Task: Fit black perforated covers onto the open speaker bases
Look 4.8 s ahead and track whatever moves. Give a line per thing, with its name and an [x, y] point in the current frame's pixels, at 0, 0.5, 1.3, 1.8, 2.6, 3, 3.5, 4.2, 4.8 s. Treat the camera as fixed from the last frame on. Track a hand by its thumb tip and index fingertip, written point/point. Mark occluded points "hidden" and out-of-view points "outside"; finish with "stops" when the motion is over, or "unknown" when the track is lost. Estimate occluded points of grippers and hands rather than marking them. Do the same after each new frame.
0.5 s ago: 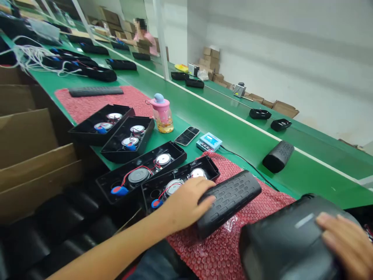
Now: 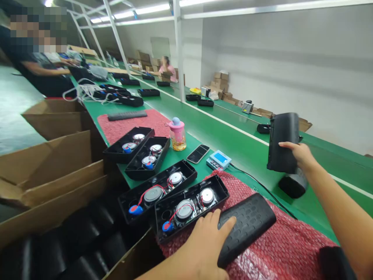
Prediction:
closed black speaker with perforated cover: [284, 142] [267, 159] [293, 187] stops
closed black speaker with perforated cover: [240, 227] [244, 219] [251, 264] [253, 252] [250, 248] [251, 247] [251, 248] [248, 247] [246, 246]
left hand: outside/[231, 218] [220, 237]/[225, 221] outside/[250, 248] outside/[246, 231] [230, 278]/[246, 226] [231, 267]/[245, 221] [230, 268]/[243, 222] [211, 214]/[207, 208] [209, 216]/[204, 212]
right hand: [279, 142]/[283, 146] [261, 152]/[268, 149] outside/[251, 234] [272, 276]/[246, 223] [261, 274]/[247, 221] [256, 265]/[246, 218] [249, 264]/[244, 228] [247, 266]/[243, 232] [246, 264]/[242, 231]

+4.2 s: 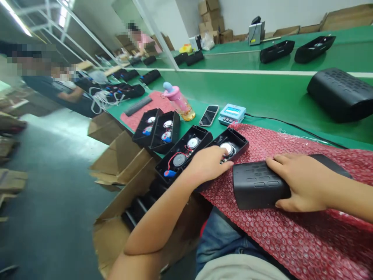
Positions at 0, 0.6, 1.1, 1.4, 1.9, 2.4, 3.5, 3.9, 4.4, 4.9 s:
left hand: [230, 162]/[226, 158] [231, 165]/[226, 163] [223, 169]/[228, 162] [221, 171]/[225, 159] [220, 173]/[217, 175] stops
right hand: [278, 198]/[270, 171] [277, 196]/[269, 171] [277, 196]/[268, 170] [278, 197]/[267, 168] [278, 197]/[268, 171] [278, 197]/[269, 171] [278, 197]/[267, 170] [279, 195]/[268, 168] [277, 190]/[268, 168] [278, 198]/[270, 173]

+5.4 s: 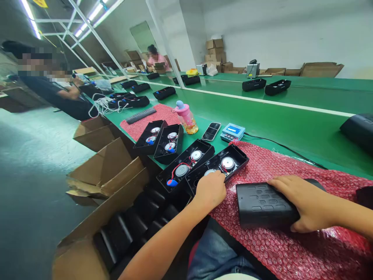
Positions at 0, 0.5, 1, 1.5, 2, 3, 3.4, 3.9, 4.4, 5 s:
closed black speaker with perforated cover: [279, 204] [281, 202] [280, 203] [278, 198] [278, 197] [278, 197] [278, 197] [278, 197] [276, 192] [278, 189]
left hand: [221, 183]/[221, 185] [281, 224]/[274, 189] [279, 225]/[277, 188] [276, 222]/[273, 185] [278, 219]/[273, 185] [276, 218]/[273, 185] [276, 219]/[273, 185] [276, 219]/[273, 186] [275, 212]/[271, 182] [279, 209]/[273, 180]
right hand: [294, 225]/[268, 186] [293, 224]/[268, 185] [295, 218]/[269, 185] [290, 212]/[268, 189] [290, 213]/[271, 189] [287, 211]/[265, 186] [288, 212]/[266, 187] [290, 212]/[269, 189] [288, 205]/[267, 177] [282, 204]/[271, 182]

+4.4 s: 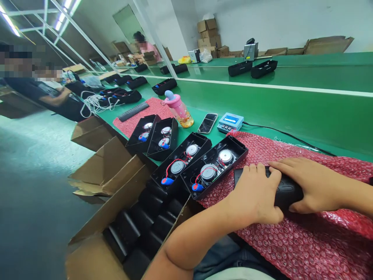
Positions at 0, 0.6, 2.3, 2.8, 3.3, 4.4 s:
closed black speaker with perforated cover: [280, 187] [282, 183] [300, 151] [291, 121] [284, 99] [284, 99]
open black speaker base with two drivers: [214, 166] [214, 166] [214, 170] [212, 168] [213, 166] [237, 184]
left hand: [279, 208]/[274, 175] [284, 205]/[276, 173] [198, 191]/[200, 178] [193, 194]/[197, 182] [171, 182]/[175, 173] [193, 195]/[196, 181]
right hand: [293, 199]/[269, 169] [287, 199]/[274, 175] [321, 172]/[329, 136] unknown

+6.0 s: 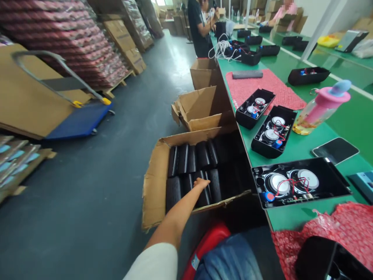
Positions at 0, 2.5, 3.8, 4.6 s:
open black speaker base with two drivers: [332, 262] [332, 262] [332, 262] outside
black perforated speaker cover: hidden [250, 271] outside [242, 274]
left hand: [208, 178]/[204, 178] outside/[260, 246] outside [227, 279]/[264, 255]

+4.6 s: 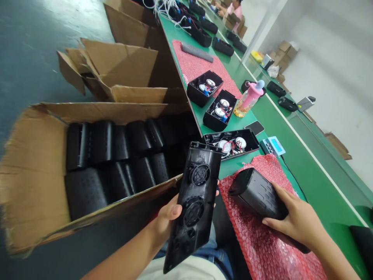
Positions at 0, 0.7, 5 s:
open black speaker base with two drivers: [265, 218] [264, 207] [272, 195]
black perforated speaker cover: [268, 201] [268, 197] [280, 189]
right hand: [265, 216]/[271, 182] [260, 217]/[271, 186] [272, 184]/[270, 174]

